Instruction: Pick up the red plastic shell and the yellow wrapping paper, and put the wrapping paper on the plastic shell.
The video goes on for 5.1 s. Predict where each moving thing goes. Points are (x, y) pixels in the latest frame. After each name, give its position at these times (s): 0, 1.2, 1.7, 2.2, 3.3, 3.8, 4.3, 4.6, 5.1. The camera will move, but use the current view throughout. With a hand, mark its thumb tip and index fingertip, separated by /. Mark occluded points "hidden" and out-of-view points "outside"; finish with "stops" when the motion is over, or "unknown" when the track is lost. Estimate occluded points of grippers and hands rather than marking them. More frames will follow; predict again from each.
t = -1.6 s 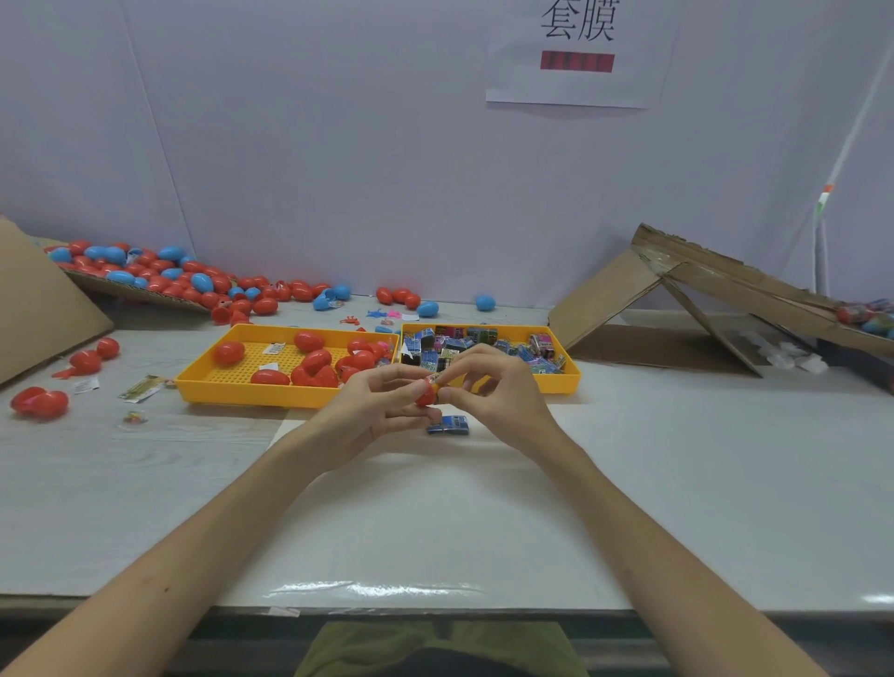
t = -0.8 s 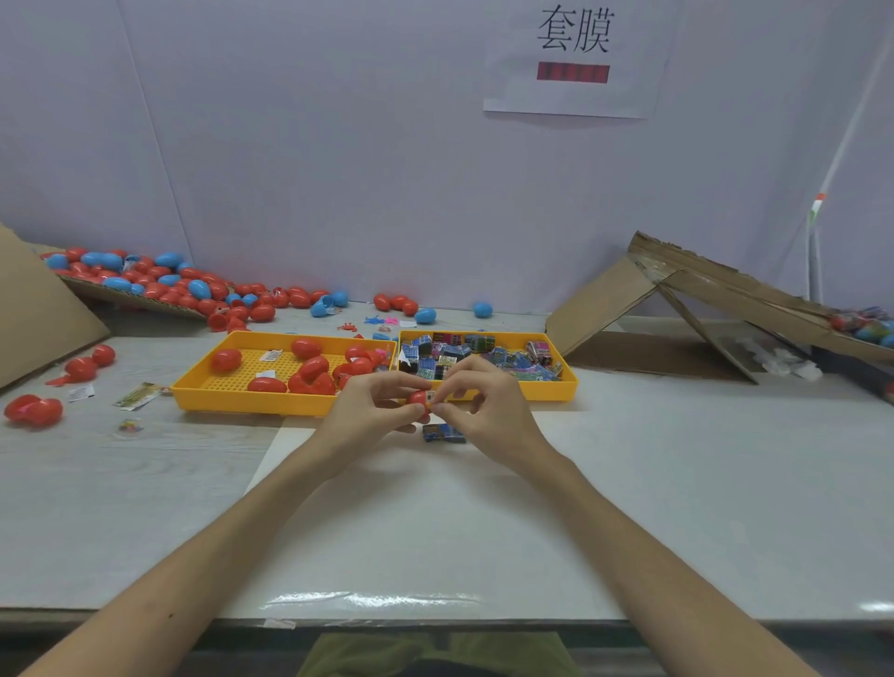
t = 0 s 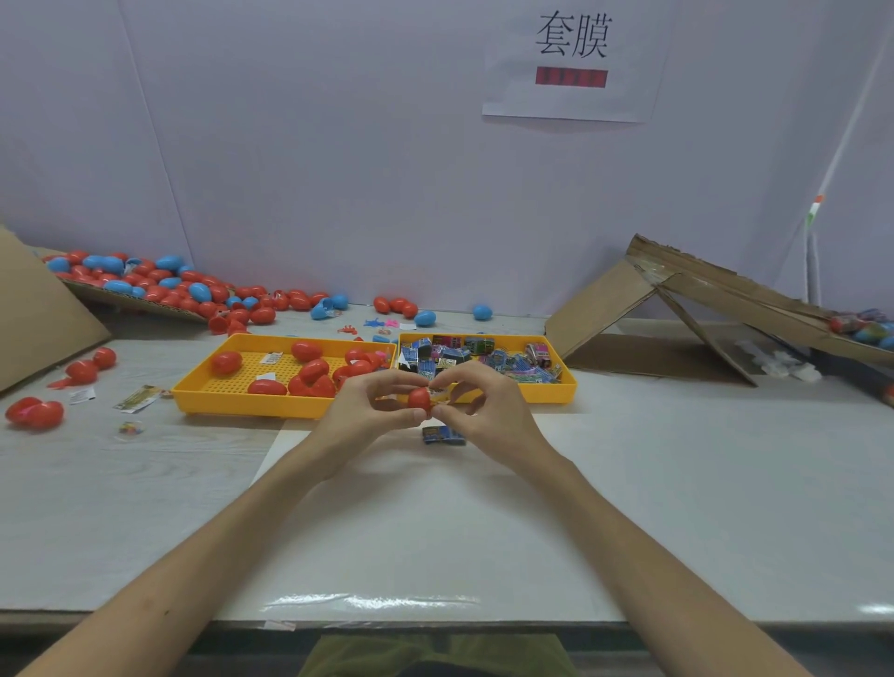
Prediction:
red plastic egg shell: (419, 401) (423, 391) (423, 377) (447, 362) (436, 368) stops
yellow wrapping sleeve: (436, 398) (435, 375) (418, 360) (440, 346) (424, 351) (428, 351) stops
left hand: (430, 412)/(431, 380) (424, 396)/(425, 375) (422, 384)/(432, 373) (445, 354)/(464, 358) (426, 354)/(453, 355) (425, 356)/(460, 357) (428, 358)/(459, 361) (431, 361)/(459, 365) (429, 359)/(468, 364)
right hand: (432, 407)/(432, 386) (422, 400)/(450, 362) (432, 388)/(435, 359) (457, 370)/(458, 344) (441, 376)/(444, 346) stops

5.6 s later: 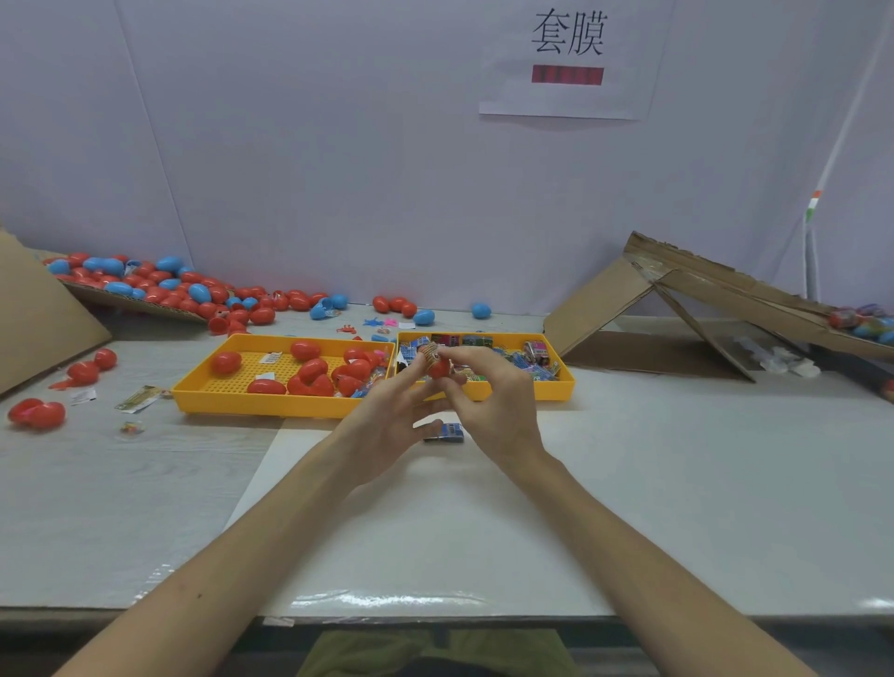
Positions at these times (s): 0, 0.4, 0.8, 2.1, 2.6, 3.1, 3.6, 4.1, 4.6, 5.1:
red plastic egg shell: (437, 366) (435, 367) (435, 368) (436, 375) (436, 377) (433, 383) (428, 375) (435, 370) stops
yellow wrapping sleeve: (430, 353) (428, 357) (430, 358) (435, 361) (435, 366) (433, 373) (426, 365) (428, 362) (432, 359) (434, 366)
left hand: (428, 345)/(457, 351) (434, 352)/(457, 356) (433, 356)/(458, 367) (435, 365)/(448, 376) (450, 385)/(446, 352) (447, 390)/(439, 370) (445, 385)/(444, 355) (427, 362)/(446, 348) (430, 362)/(441, 346) (422, 358)/(427, 369)
right hand: (443, 375)/(441, 344) (437, 374)/(440, 345) (444, 375)/(445, 351) (456, 370)/(455, 368) (453, 373)/(455, 373) (452, 382)/(454, 382) (438, 386)/(428, 355) (440, 376)/(433, 346) (444, 377)/(445, 349) (438, 377)/(441, 346)

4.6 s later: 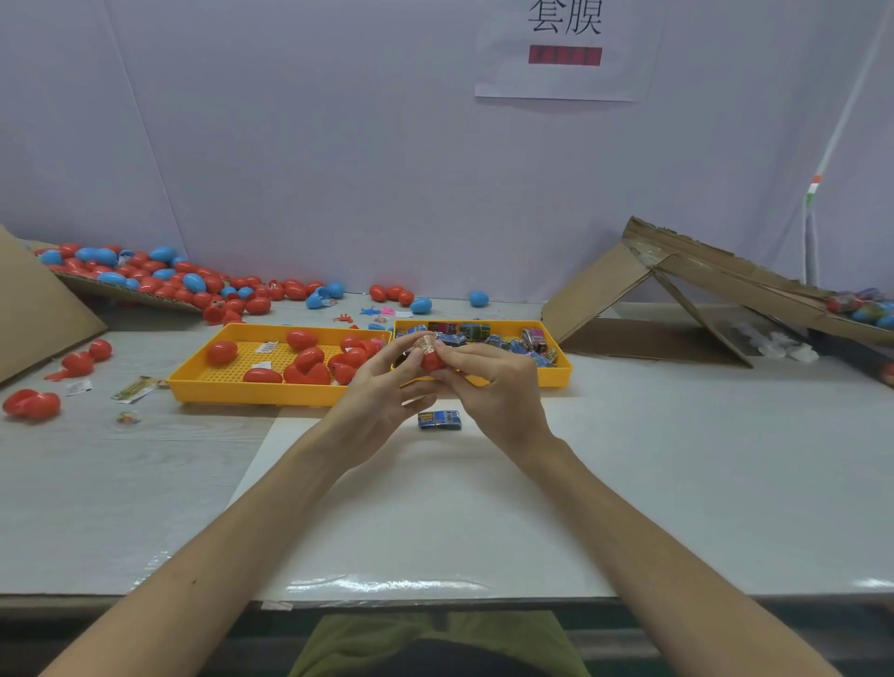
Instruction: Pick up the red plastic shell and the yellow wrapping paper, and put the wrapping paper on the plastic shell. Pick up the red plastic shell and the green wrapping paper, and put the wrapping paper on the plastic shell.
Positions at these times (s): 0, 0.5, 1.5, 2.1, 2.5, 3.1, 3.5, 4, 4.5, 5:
red plastic egg shell: (432, 359) (429, 355) (429, 360) (429, 361) (437, 350) (528, 247) (765, 264) hidden hidden hidden
yellow wrapping sleeve: (427, 345) (430, 352) (430, 358) (430, 361) (443, 350) (528, 250) (765, 264) hidden hidden hidden
left hand: (426, 349)/(438, 332) (418, 345)/(423, 356) (419, 348)/(424, 366) (418, 348)/(420, 367) (418, 344)/(427, 364) (441, 424)/(451, 408) (445, 425)/(455, 410) (415, 375)/(429, 369) (323, 368)/(322, 344) (349, 356)/(331, 339)
right hand: (441, 364)/(442, 336) (434, 363)/(437, 333) (438, 357)/(448, 350) (436, 368)/(447, 357) (444, 357)/(448, 336) (534, 252)/(526, 260) (538, 311)/(526, 308) (515, 355)/(505, 359) (528, 360)/(513, 349) (531, 355)/(527, 334)

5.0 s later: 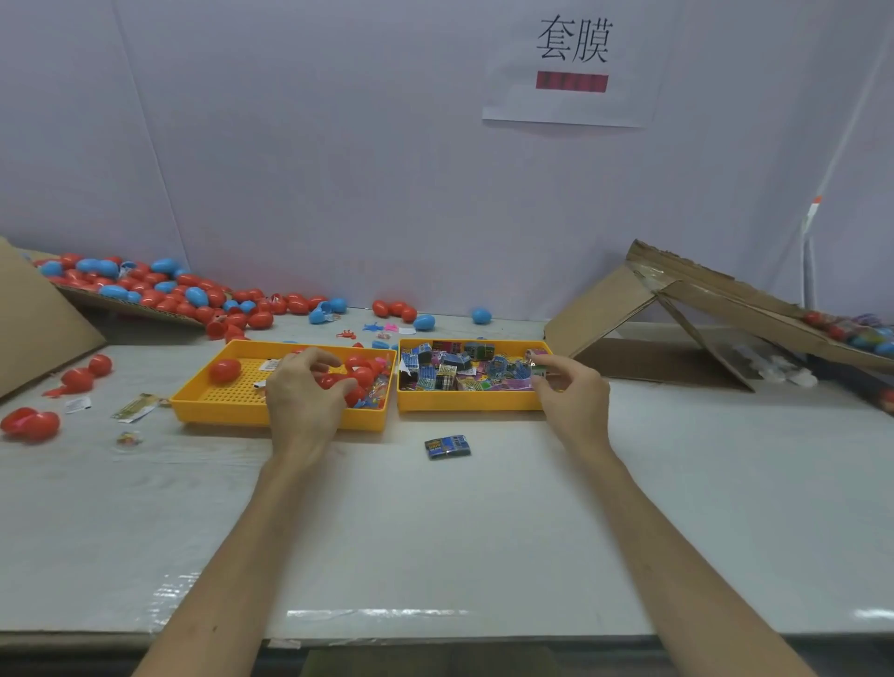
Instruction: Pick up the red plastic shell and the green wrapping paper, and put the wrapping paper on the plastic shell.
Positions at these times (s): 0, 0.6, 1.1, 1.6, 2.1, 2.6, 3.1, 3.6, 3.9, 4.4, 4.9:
red plastic egg shell: (306, 357) (306, 357) (306, 357) (298, 363) (355, 379) (432, 400) (433, 400) (443, 421) (432, 409) (433, 408) (424, 406)
green wrapping sleeve: (536, 366) (528, 364) (519, 363) (518, 365) (494, 372) (466, 409) (470, 402) (475, 413) (465, 395) stops
left hand: (355, 376)/(337, 359) (335, 385)/(332, 363) (281, 361)/(281, 323) (305, 366)/(302, 355) (442, 368)/(465, 369) (461, 399)/(476, 385) (452, 400)/(466, 397) (481, 421)/(477, 429) (469, 407)/(462, 417) (467, 398)/(467, 412) (457, 397)/(458, 406)
right hand: (537, 377)/(533, 357) (533, 379)/(529, 352) (524, 373)/(524, 366) (516, 372)/(518, 368) (499, 374)/(499, 365) (469, 407)/(460, 407) (473, 400)/(466, 376) (471, 397)/(466, 375) (474, 387)/(478, 378) (470, 401)/(466, 392) (469, 401)/(467, 382)

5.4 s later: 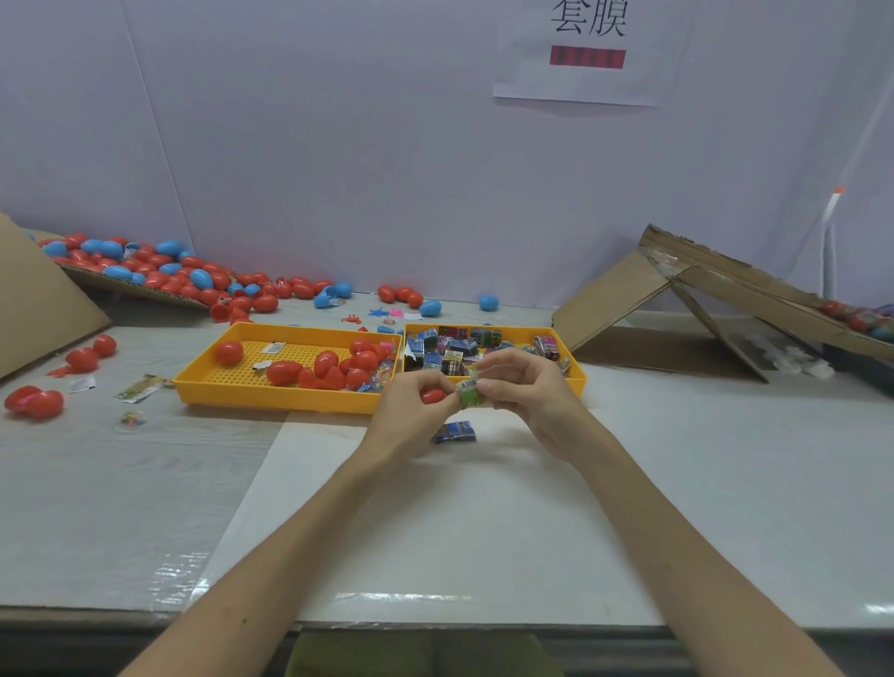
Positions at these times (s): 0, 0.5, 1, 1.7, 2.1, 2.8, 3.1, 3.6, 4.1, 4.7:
red plastic egg shell: (433, 396) (447, 393) (456, 387) (453, 380) stops
green wrapping sleeve: (471, 392) (482, 376) (477, 383) (471, 372) stops
left hand: (463, 391)/(462, 397) (450, 386)/(457, 359) (473, 396)/(475, 370) (476, 387)/(461, 361) (473, 389)/(464, 359) (474, 390)/(468, 360) (474, 380)/(470, 359) (475, 382)/(469, 360) (465, 371)/(463, 347) (462, 377)/(460, 360)
right hand: (473, 385)/(473, 369) (494, 371)/(485, 350) (485, 381)/(478, 359) (478, 380)/(477, 366) (486, 370)/(481, 359) (478, 384)/(484, 377) (473, 387)/(481, 378) (472, 378)/(476, 374) (474, 373)/(476, 371) (472, 378)/(470, 377)

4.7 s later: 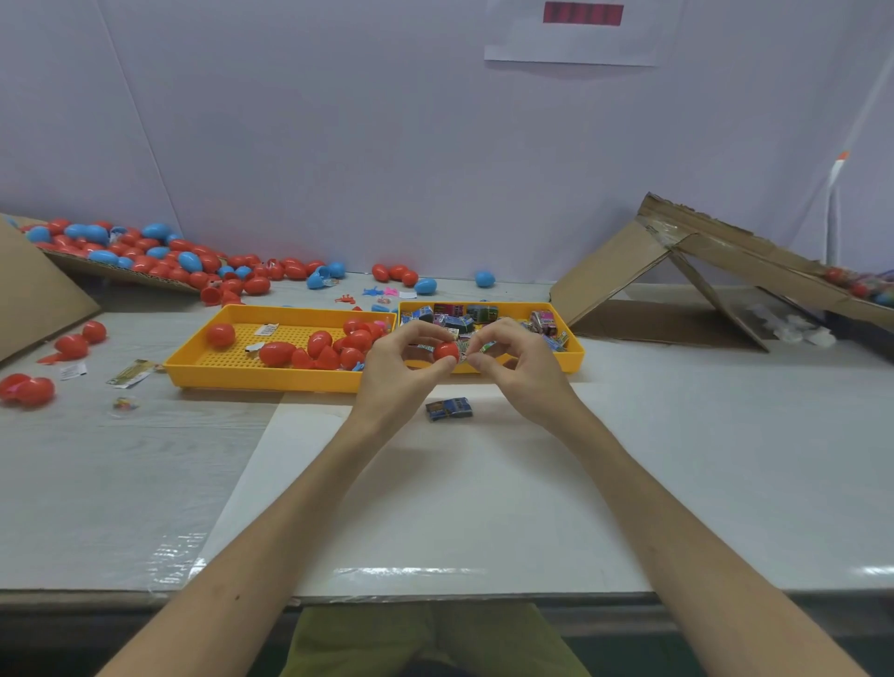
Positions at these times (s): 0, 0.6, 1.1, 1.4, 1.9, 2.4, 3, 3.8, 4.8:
green wrapping sleeve: (464, 349) (461, 352) (460, 356) (459, 357) (461, 358) (461, 356) (461, 330) (447, 323) (448, 326)
left hand: (457, 353)/(455, 336) (458, 355)/(458, 338) (459, 359)/(458, 346) (453, 363)/(456, 348) (457, 363)/(455, 346) (463, 362)/(463, 343) (447, 342)/(447, 339) stops
right hand: (467, 354)/(466, 353) (458, 363)/(463, 356) (466, 366)/(465, 363) (464, 367)/(465, 363) (469, 362)/(466, 359) (464, 363)/(463, 358) (449, 359)/(465, 337) (462, 348)/(462, 321) (467, 347)/(469, 321)

